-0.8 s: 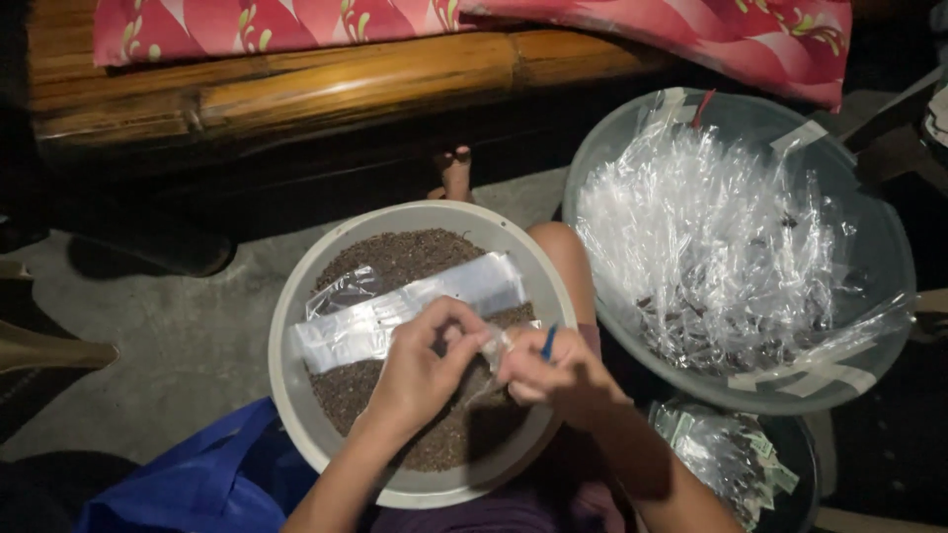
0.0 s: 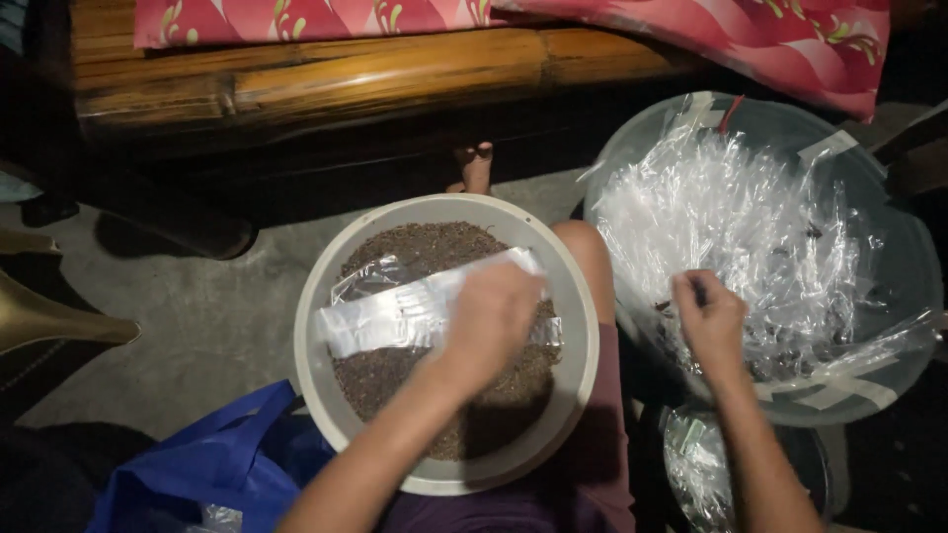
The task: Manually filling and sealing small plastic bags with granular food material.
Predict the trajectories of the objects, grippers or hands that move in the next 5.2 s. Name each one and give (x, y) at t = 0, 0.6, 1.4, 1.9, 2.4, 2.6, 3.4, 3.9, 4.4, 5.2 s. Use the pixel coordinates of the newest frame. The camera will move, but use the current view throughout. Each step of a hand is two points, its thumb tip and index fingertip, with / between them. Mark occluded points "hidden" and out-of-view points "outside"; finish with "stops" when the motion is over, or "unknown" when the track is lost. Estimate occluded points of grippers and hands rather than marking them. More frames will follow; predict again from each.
small blue-handled scoop: (540, 341) (521, 338) (524, 325) hidden hidden hidden hidden hidden (568, 318) (555, 362)
small clear plastic bag: (545, 332) (513, 351) (464, 380) (473, 328) (470, 334) (470, 352) (481, 361) (488, 367) (524, 331) (510, 326)
left hand: (536, 278)/(534, 282) (529, 307)/(530, 299) (511, 386)/(493, 356) (520, 336)/(495, 295) (450, 283)/(457, 276) (482, 313)/(482, 295) (519, 334)/(540, 332) (501, 312)/(511, 309) (515, 325)/(525, 324) (451, 254)/(461, 264)
right hand: (672, 281)/(673, 284) (543, 313)/(533, 277) (534, 307)/(520, 319) (489, 353)/(480, 318) (540, 375)/(500, 375) (485, 411)/(474, 398) (528, 374)/(529, 363) (497, 408)/(487, 406) (539, 315)/(539, 314) (524, 355)/(522, 357)

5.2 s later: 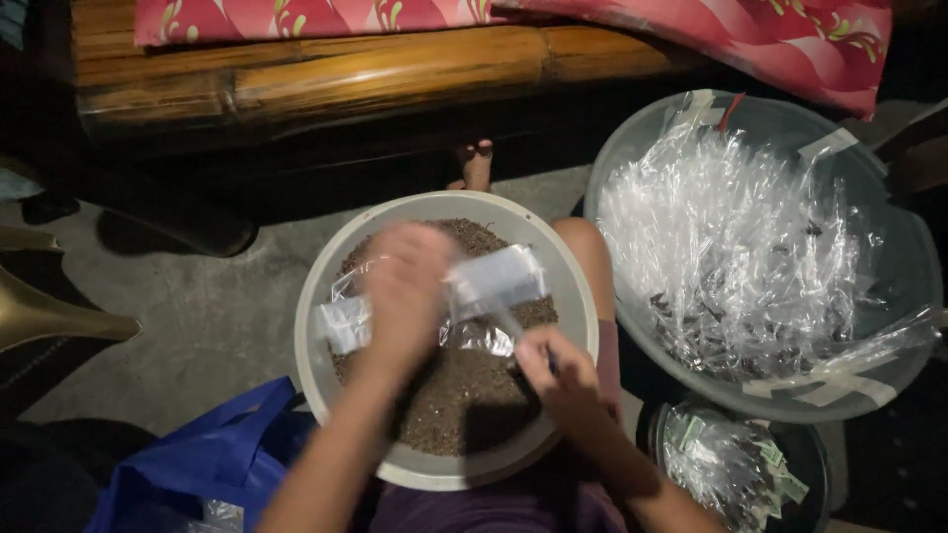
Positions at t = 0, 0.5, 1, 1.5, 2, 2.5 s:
small blue-handled scoop: (551, 358) (540, 346) (528, 333) (515, 319) (561, 304) (616, 288)
small clear plastic bag: (507, 323) (687, 319) hidden hidden hidden hidden
small clear plastic bag: (478, 338) (463, 340) (459, 325) (426, 386) (471, 314) (570, 295)
left hand: (446, 250)/(457, 260) (547, 357)/(545, 351) (511, 334)/(504, 322) (486, 388)/(463, 378) (509, 319)/(480, 285) (475, 313)/(480, 317)
right hand: (521, 351)/(519, 353) (698, 283)/(698, 278) (495, 329)/(483, 317) (518, 291)/(507, 314) (469, 370)/(464, 349) (570, 281)/(564, 300)

